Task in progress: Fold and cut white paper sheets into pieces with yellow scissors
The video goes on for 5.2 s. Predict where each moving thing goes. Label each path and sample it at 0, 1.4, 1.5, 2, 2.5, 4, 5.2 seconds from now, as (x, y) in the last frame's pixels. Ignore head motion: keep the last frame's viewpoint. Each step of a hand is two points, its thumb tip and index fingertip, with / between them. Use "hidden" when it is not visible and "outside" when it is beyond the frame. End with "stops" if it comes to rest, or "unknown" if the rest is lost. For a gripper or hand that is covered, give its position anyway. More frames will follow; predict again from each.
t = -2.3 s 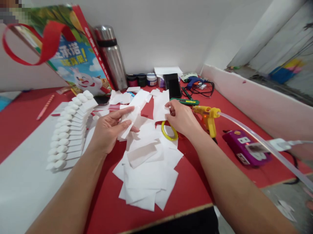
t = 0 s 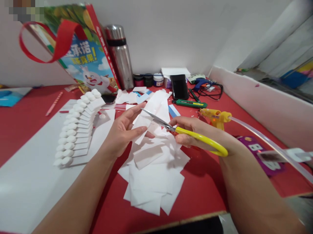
yellow and red handled scissors: (182, 131) (182, 135) (182, 136) (187, 119) (181, 123) (184, 135) (184, 135)
folded white paper strip: (149, 116) (143, 125) (142, 127) (131, 117) (154, 150) (141, 146) (141, 146)
white paper sheet: (163, 114) (163, 114) (163, 114) (163, 114) (163, 114) (147, 103) (145, 110)
left hand: (150, 130)/(148, 106) (149, 132)/(147, 106) (149, 132)/(148, 108) (134, 119)/(132, 101) (161, 153)/(162, 149) (145, 120)/(149, 111) (130, 113)/(127, 103)
right hand: (170, 142)/(169, 133) (170, 148)/(171, 136) (170, 149)/(170, 137) (173, 118)/(182, 116) (184, 126)/(187, 122) (145, 123)/(145, 122) (169, 107)/(164, 95)

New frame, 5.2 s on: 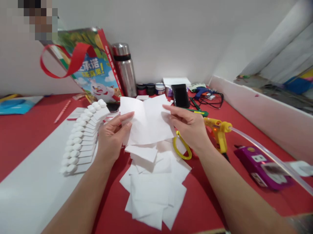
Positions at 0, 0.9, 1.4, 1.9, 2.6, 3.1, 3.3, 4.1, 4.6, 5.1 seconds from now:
yellow and red handled scissors: (181, 143) (181, 143) (181, 143) (181, 143) (181, 143) (181, 143) (181, 143) (181, 143) (181, 143) (183, 133)
white paper sheet: (147, 120) (151, 125) (153, 128) (151, 129) (152, 127) (159, 133) (159, 133) (159, 129) (154, 131) (144, 121)
left hand: (133, 123)/(130, 113) (134, 122)/(135, 118) (126, 118)/(123, 120) (131, 122)/(131, 123) (142, 129)/(138, 122) (140, 133)/(140, 129) (138, 134)/(139, 135) (148, 137)/(138, 134) (150, 140)/(151, 123) (145, 129)/(142, 118)
right hand: (169, 117)/(165, 106) (172, 116)/(170, 115) (177, 109)/(175, 106) (166, 121)/(167, 115) (166, 125)/(165, 119) (177, 122)/(175, 122) (179, 121)/(180, 123) (170, 123)/(174, 117) (179, 120)/(178, 115) (186, 140)/(190, 134)

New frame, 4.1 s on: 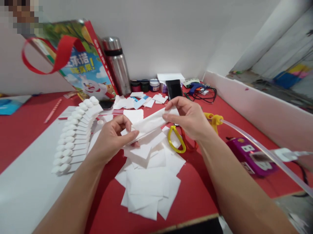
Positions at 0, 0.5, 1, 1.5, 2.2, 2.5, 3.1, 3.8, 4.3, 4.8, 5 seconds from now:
yellow and red handled scissors: (178, 135) (178, 135) (177, 128) (203, 148) (181, 152) (179, 151) (179, 150) (187, 136) (175, 124) (189, 128) (189, 128)
white paper sheet: (151, 124) (146, 126) (137, 116) (140, 116) (149, 122) (151, 123) (150, 122) (130, 125) (128, 123) (130, 125) (133, 128)
left hand: (141, 132)/(132, 129) (143, 135)/(145, 119) (138, 125)/(136, 114) (141, 128)/(136, 107) (147, 133)/(145, 107) (149, 135)/(142, 107) (148, 136)/(142, 106) (135, 123)/(131, 105) (124, 122)/(131, 108) (125, 120)/(133, 114) (122, 114)/(139, 114)
right hand: (163, 117)/(167, 111) (172, 114)/(172, 109) (180, 134)/(185, 129) (187, 150)/(185, 147) (164, 164)/(167, 151) (162, 161)/(167, 150) (160, 156)/(169, 152) (166, 137)/(178, 135) (179, 124)/(181, 122) (149, 123)/(135, 111) (142, 117)/(138, 120)

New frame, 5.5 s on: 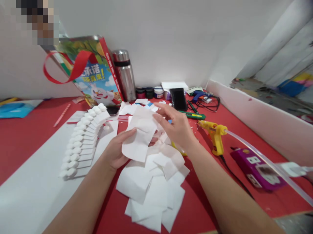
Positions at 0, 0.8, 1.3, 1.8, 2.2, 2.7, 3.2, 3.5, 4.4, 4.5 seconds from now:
white paper sheet: (140, 134) (145, 134) (148, 133) (150, 131) (151, 131) (153, 131) (147, 127) (145, 137) (122, 126) (123, 126)
left hand: (137, 129)/(147, 123) (134, 124)/(144, 119) (137, 124)/(151, 121) (144, 131)/(149, 121) (144, 129)/(153, 123) (151, 139)/(151, 123) (142, 129)/(148, 122) (145, 137)/(153, 129) (118, 120)/(130, 112) (118, 120)/(132, 113)
right hand: (158, 115)/(153, 107) (158, 117)/(159, 119) (159, 119)/(159, 121) (160, 118)/(161, 120) (160, 119)/(161, 120) (161, 119)/(162, 120) (161, 114)/(163, 120) (148, 126)/(155, 130) (170, 118)/(169, 116) (175, 113)/(175, 110)

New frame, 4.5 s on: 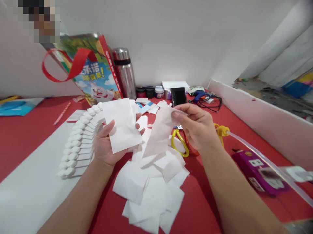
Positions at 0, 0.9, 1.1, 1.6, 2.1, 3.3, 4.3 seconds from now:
white paper sheet: (122, 125) (150, 139) (151, 140) (145, 137) (141, 135) (146, 135) (147, 140)
left hand: (117, 119)/(131, 112) (149, 138)/(155, 131) (152, 144)/(156, 135) (143, 134)/(156, 136) (140, 134)/(154, 131) (138, 127)/(158, 131) (150, 145)/(154, 131)
right hand: (175, 113)/(175, 110) (159, 119)/(160, 118) (160, 118)/(160, 118) (166, 117)/(166, 114) (189, 105)/(190, 100) (161, 120)/(167, 121) (162, 120)/(166, 115)

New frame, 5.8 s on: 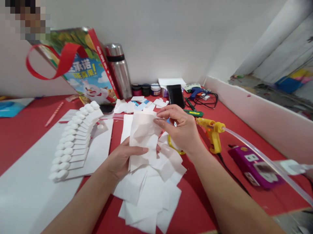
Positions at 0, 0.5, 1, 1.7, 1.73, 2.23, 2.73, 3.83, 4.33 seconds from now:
white paper sheet: (144, 141) (144, 141) (147, 139) (152, 138) (152, 138) (156, 146) (142, 140) (120, 126) (137, 130)
white paper piece: (129, 186) (129, 186) (129, 186) (129, 186) (129, 186) (129, 186) (129, 186) (123, 169) (137, 150)
left hand: (149, 150)/(154, 140) (146, 151)/(154, 140) (151, 144)/(153, 130) (151, 138)/(148, 120) (151, 137)/(148, 121) (148, 132)/(152, 127) (136, 125)/(135, 122) (121, 122)/(128, 112) (141, 134)/(150, 124)
right hand: (156, 120)/(157, 120) (157, 121)/(155, 117) (160, 117)/(161, 119) (161, 115)/(165, 117) (160, 116)/(164, 117) (153, 119)/(158, 120) unknown

